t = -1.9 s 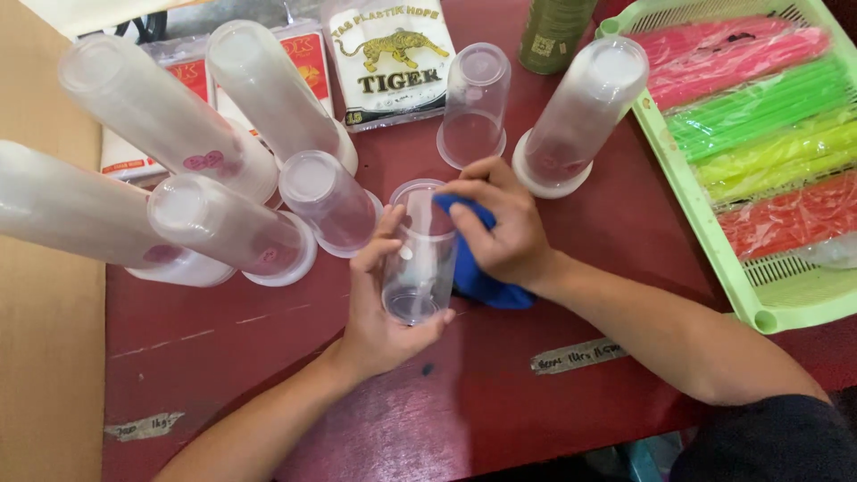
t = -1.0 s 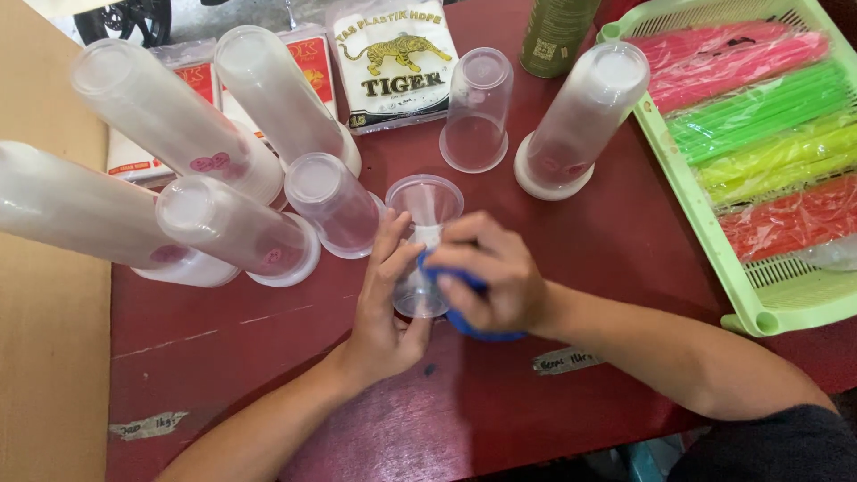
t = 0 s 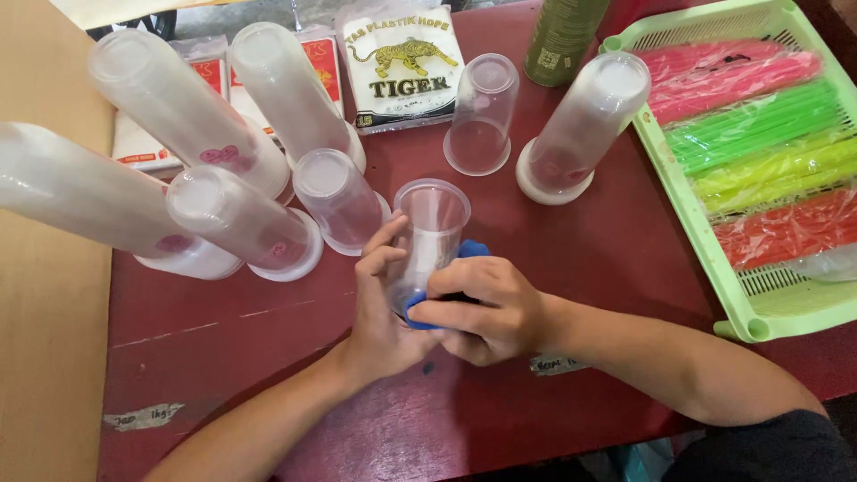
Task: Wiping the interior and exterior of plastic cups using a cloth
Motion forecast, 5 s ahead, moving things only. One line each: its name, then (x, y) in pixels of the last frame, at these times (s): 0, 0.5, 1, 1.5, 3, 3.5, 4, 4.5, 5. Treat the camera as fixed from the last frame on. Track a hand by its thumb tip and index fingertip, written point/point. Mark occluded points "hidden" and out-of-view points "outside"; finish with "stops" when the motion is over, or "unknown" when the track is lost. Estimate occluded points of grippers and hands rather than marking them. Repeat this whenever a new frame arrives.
clear plastic cup: (424, 249) (424, 252) (393, 266) (438, 280) (434, 269) (436, 269) (435, 265) (438, 260) (438, 255)
blue cloth: (442, 292) (464, 296) (484, 267) (492, 254) (484, 251) (486, 243) (482, 253) (466, 256) (469, 249)
left hand: (457, 305)/(404, 258) (441, 307)/(405, 242) (396, 330)/(347, 222) (401, 243)/(430, 200) (424, 236)/(441, 206) (419, 236)/(440, 209) (433, 258)/(438, 202) (425, 250)/(436, 205) (421, 240)/(423, 187)
right hand: (438, 324)/(413, 314) (443, 270)/(424, 250) (451, 205)/(446, 194) (465, 213)/(472, 181) (468, 220)/(461, 193) (476, 211)/(468, 185) (466, 227)/(458, 203) (461, 276)/(447, 246) (458, 261)/(450, 242)

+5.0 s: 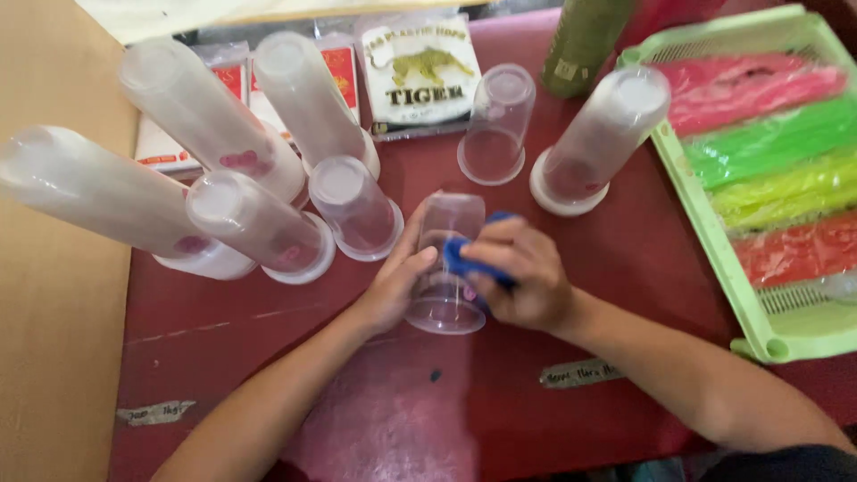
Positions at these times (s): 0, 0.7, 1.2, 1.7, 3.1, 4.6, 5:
blue cloth: (479, 260) (502, 224) (495, 230) (480, 250) (501, 249) (505, 243) (506, 260)
left hand: (432, 249)/(435, 196) (432, 248)/(456, 215) (441, 285)/(453, 213) (437, 260)/(450, 209) (451, 276)/(461, 222) (443, 270)/(455, 224) (429, 254)/(440, 227)
right hand: (468, 272)/(461, 253) (490, 198)/(492, 178) (484, 213)/(475, 189) (474, 255)/(459, 234) (494, 211)/(484, 191) (495, 208)/(494, 192) (468, 328)/(453, 318)

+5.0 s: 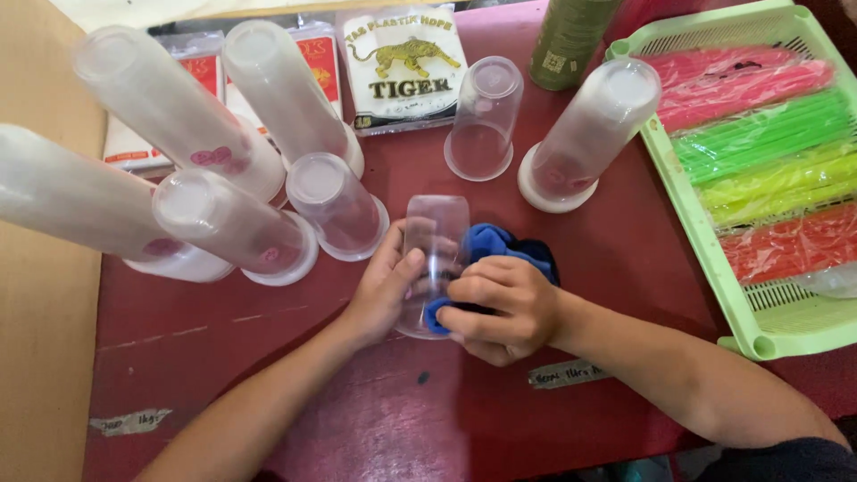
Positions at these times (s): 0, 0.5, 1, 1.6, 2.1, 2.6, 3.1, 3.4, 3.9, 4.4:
clear plastic cup: (433, 266) (434, 256) (444, 264) (437, 264) (444, 273) (441, 277) (444, 289) (440, 295) (452, 282) (443, 283)
blue cloth: (493, 260) (485, 248) (487, 234) (486, 255) (479, 246) (498, 251) (501, 259) (503, 260) (499, 261) (499, 269)
left hand: (415, 253)/(427, 225) (425, 268)/(431, 214) (428, 266)/(442, 219) (435, 277)/(432, 207) (447, 282)/(434, 206) (430, 272)/(442, 210) (445, 273)/(459, 229) (464, 297)/(461, 227) (484, 321)/(469, 236) (475, 311)/(456, 225)
right hand: (454, 330)/(438, 320) (471, 221)/(469, 201) (479, 219)/(477, 202) (468, 227)/(466, 207) (467, 233)/(456, 211) (486, 210)/(473, 193) (491, 213)/(472, 213) (487, 232)/(475, 228) (472, 243)/(467, 236) (473, 260)/(464, 255)

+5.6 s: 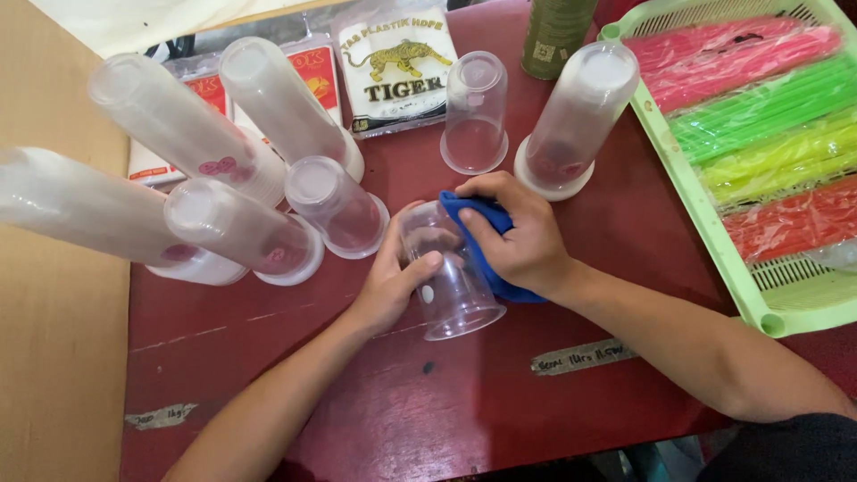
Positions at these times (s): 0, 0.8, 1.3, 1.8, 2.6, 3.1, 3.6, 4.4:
clear plastic cup: (449, 270) (437, 268) (438, 267) (431, 245) (421, 232) (421, 232) (447, 259) (447, 265)
blue cloth: (487, 246) (475, 239) (477, 242) (482, 233) (509, 241) (518, 230) (472, 271) (495, 237)
left hand: (437, 256)/(424, 201) (434, 269)/(431, 205) (428, 263)/(432, 214) (416, 252)/(415, 202) (414, 242)/(409, 207) (410, 240)/(408, 206) (428, 268)/(439, 225) (439, 271)/(442, 215)
right hand: (465, 208)/(457, 188) (465, 225)/(456, 201) (467, 229)/(456, 208) (453, 263)/(443, 245) (461, 300)/(455, 281) (474, 279)/(487, 271) (464, 283)/(456, 268) (479, 211)/(482, 191)

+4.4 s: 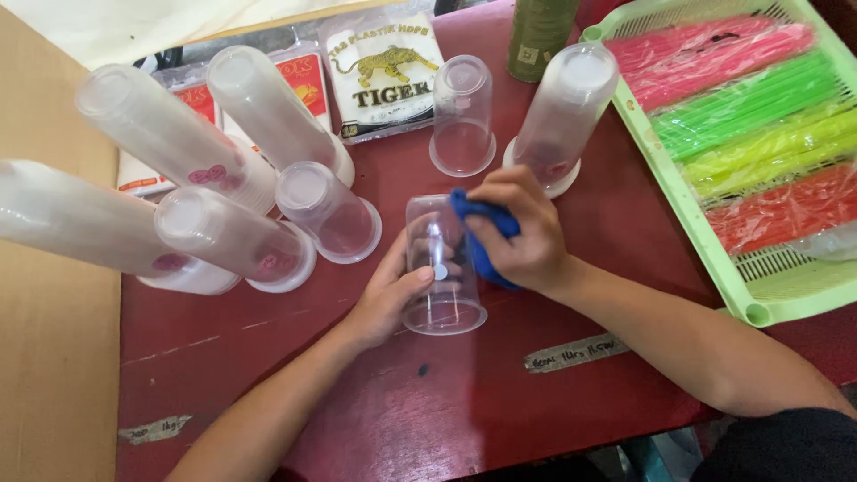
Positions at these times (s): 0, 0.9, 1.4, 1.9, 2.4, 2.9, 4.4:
clear plastic cup: (439, 265) (443, 285) (441, 283) (441, 279) (434, 264) (426, 261) (433, 259)
left hand: (431, 271)/(433, 216) (438, 286)/(453, 226) (440, 279)/(449, 222) (433, 273)/(440, 219) (410, 247)/(422, 204) (403, 240)/(418, 203) (411, 253)/(420, 208)
right hand: (469, 211)/(471, 192) (465, 209)/(456, 199) (464, 207)/(451, 204) (469, 208)/(454, 194) (450, 289)/(434, 273) (446, 300)/(428, 282) (454, 278)/(437, 267)

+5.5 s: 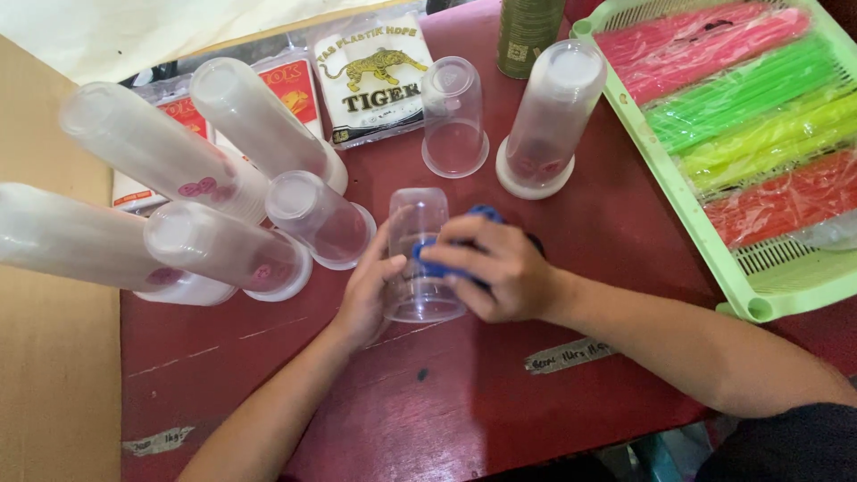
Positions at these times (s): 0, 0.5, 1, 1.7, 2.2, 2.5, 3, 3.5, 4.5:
blue cloth: (469, 245) (456, 231) (454, 250) (460, 251) (461, 242) (470, 227) (466, 246) (474, 256) (464, 269)
left hand: (403, 261)/(408, 209) (410, 263)/(414, 211) (407, 262)/(403, 219) (406, 258)/(418, 215) (400, 250)/(404, 204) (425, 276)/(420, 207) (403, 261)/(398, 201) (397, 262)/(398, 203) (448, 281)/(405, 203)
right hand: (445, 273)/(424, 255) (449, 241)/(427, 229) (437, 267)/(424, 248) (443, 281)/(422, 273) (443, 276)/(427, 255) (460, 209)/(450, 186) (435, 286)/(420, 272) (445, 312)/(414, 305) (445, 244)/(428, 221)

